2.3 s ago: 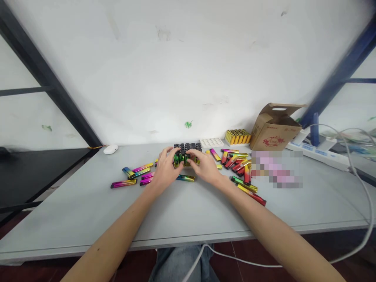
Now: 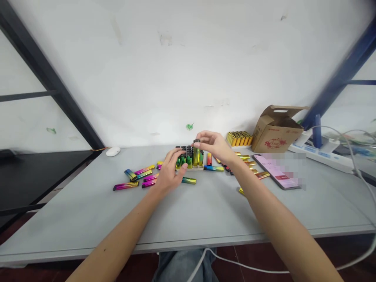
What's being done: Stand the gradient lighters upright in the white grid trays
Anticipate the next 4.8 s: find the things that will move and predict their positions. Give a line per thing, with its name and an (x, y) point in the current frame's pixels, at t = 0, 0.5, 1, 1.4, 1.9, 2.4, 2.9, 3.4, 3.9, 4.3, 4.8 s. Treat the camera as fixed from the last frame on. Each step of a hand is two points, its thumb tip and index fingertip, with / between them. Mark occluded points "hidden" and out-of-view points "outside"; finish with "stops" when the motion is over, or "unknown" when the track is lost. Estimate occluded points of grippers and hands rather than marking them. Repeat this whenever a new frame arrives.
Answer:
green-gold gradient lighter: (197, 152) (183, 161) (188, 171) (186, 170) (187, 169) (185, 169) (186, 169) (186, 165) (189, 163) (190, 160) (197, 160)
left hand: (185, 163)/(187, 153) (186, 161)/(189, 157) (189, 156)/(195, 171) (188, 159)/(189, 170) (187, 159)/(189, 170) (186, 159)/(187, 167) (186, 158)/(187, 168) (185, 156)/(190, 159) (197, 162)/(199, 165) (198, 163)/(199, 165) (179, 156)/(181, 156)
right hand: (195, 145)/(197, 143) (186, 156)/(188, 153) (205, 150)/(205, 147) (205, 151)/(204, 148) (204, 151)/(203, 149) (204, 152)/(202, 151) (204, 152)/(202, 151) (205, 151)/(204, 146) (194, 154)/(191, 153) (191, 158)/(192, 153) (198, 154)/(199, 151)

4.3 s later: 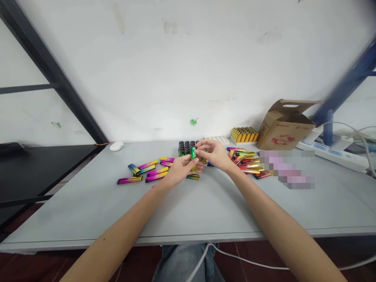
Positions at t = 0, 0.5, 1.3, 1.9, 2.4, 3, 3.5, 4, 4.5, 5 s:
green-gold gradient lighter: (194, 155) (201, 155) (205, 155) (205, 155) (205, 155) (205, 155) (205, 155) hidden hidden hidden
blue-gold gradient lighter: (192, 176) (192, 176) (192, 176) (192, 176) (192, 176) (192, 176) (192, 176) (192, 176) (182, 174) (193, 175)
left hand: (202, 158)/(203, 160) (182, 151)/(185, 151) (191, 164)/(192, 150) (190, 162)/(189, 149) (190, 161)/(189, 149) (189, 160)/(189, 149) (187, 159)/(188, 149) (203, 169)/(205, 160) (200, 181)/(212, 178) (194, 178)/(201, 173)
right hand: (195, 153)/(196, 148) (202, 149)/(203, 146) (205, 144)/(205, 148) (213, 153)/(214, 150) (210, 154)/(215, 151) (210, 155)/(209, 153) (222, 148)/(218, 145) (212, 154)/(210, 153) (211, 155)/(210, 156) (211, 156)/(210, 156)

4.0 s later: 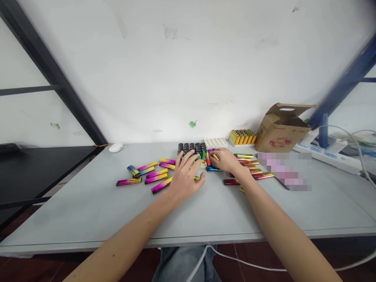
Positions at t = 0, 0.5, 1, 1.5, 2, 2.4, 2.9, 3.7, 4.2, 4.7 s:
blue-gold gradient lighter: (196, 178) (182, 176) (193, 177) (200, 176) (194, 175) (197, 169) (195, 159) (194, 161) (192, 165) (205, 155)
left hand: (202, 172)/(204, 162) (199, 183)/(211, 180) (193, 180)/(201, 175) (197, 176)/(207, 170) (189, 176)/(194, 170) (193, 172)/(199, 163) (191, 160)/(189, 151) (185, 157)/(187, 150) (174, 155)/(178, 149) (183, 164)/(187, 151)
right hand: (211, 156)/(209, 155) (210, 158)/(209, 158) (210, 158)/(209, 158) (210, 158)/(209, 158) (209, 158)/(210, 159) (210, 158)/(209, 158) (208, 158)/(199, 153) (192, 165)/(187, 161) (189, 169)/(183, 164) (201, 159)/(197, 158)

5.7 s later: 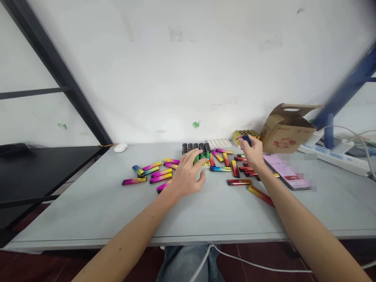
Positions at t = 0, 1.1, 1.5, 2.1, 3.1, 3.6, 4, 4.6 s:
blue-gold gradient lighter: (247, 139) (224, 156) (224, 163) (224, 163) hidden hidden hidden hidden
green-gold gradient lighter: (248, 156) (248, 156) (246, 150) (243, 143) (221, 155) stops
left hand: (201, 172)/(208, 162) (218, 201)/(222, 186) (217, 201)/(221, 187) (218, 201)/(221, 186) (217, 199)/(220, 187) stops
right hand: (240, 138)/(237, 141) (218, 156)/(218, 158) (241, 152)/(239, 147) (240, 144)/(239, 142) (218, 148)/(215, 151) (223, 146)/(229, 160) (221, 149)/(225, 159) (222, 148)/(223, 160)

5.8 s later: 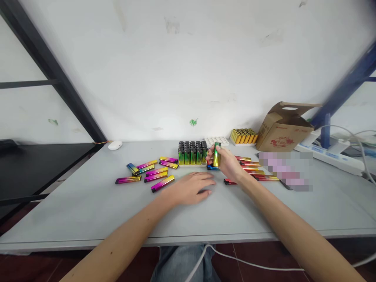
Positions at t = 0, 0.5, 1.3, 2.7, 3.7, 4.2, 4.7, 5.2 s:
white tray of green lighters: (193, 154) (193, 154) (193, 154) (193, 154) (194, 153) (190, 141) (188, 136) (188, 136)
green-gold gradient lighter: (216, 154) (208, 156) (204, 156) (205, 157) hidden hidden hidden hidden
left hand: (210, 192)/(217, 186) (208, 187)/(213, 184) (187, 160)/(186, 148) (185, 163)/(181, 144) (183, 163)/(182, 144) (182, 150)/(179, 133) (181, 144)/(177, 128) (189, 157)/(185, 153)
right hand: (215, 146)/(213, 150) (208, 155)/(205, 152) (208, 158)/(204, 150) (209, 164)/(207, 143) (208, 161)/(204, 144) (201, 148)/(200, 133) (198, 143)/(199, 127) (207, 153)/(205, 145)

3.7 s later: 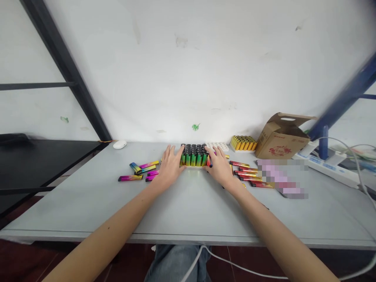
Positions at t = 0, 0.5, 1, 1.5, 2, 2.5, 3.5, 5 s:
white tray of green lighters: (194, 157) (191, 144) (189, 140) stops
empty white grid tray: (218, 146) (218, 146) (218, 146) (218, 146) (216, 145) (214, 148) (193, 160) (192, 167)
left hand: (183, 165)/(183, 147) (183, 153)/(180, 136) (182, 147)/(179, 132) (190, 160)/(186, 156) (188, 164)/(185, 160) (187, 164)/(185, 158) (188, 169)/(186, 164) (191, 179)/(190, 168)
right hand: (207, 165)/(205, 148) (201, 152)/(201, 138) (199, 147)/(200, 131) (207, 157)/(205, 149) (216, 158)/(212, 150) (211, 158)/(211, 152) (197, 167)/(198, 156) (196, 178)/(198, 165)

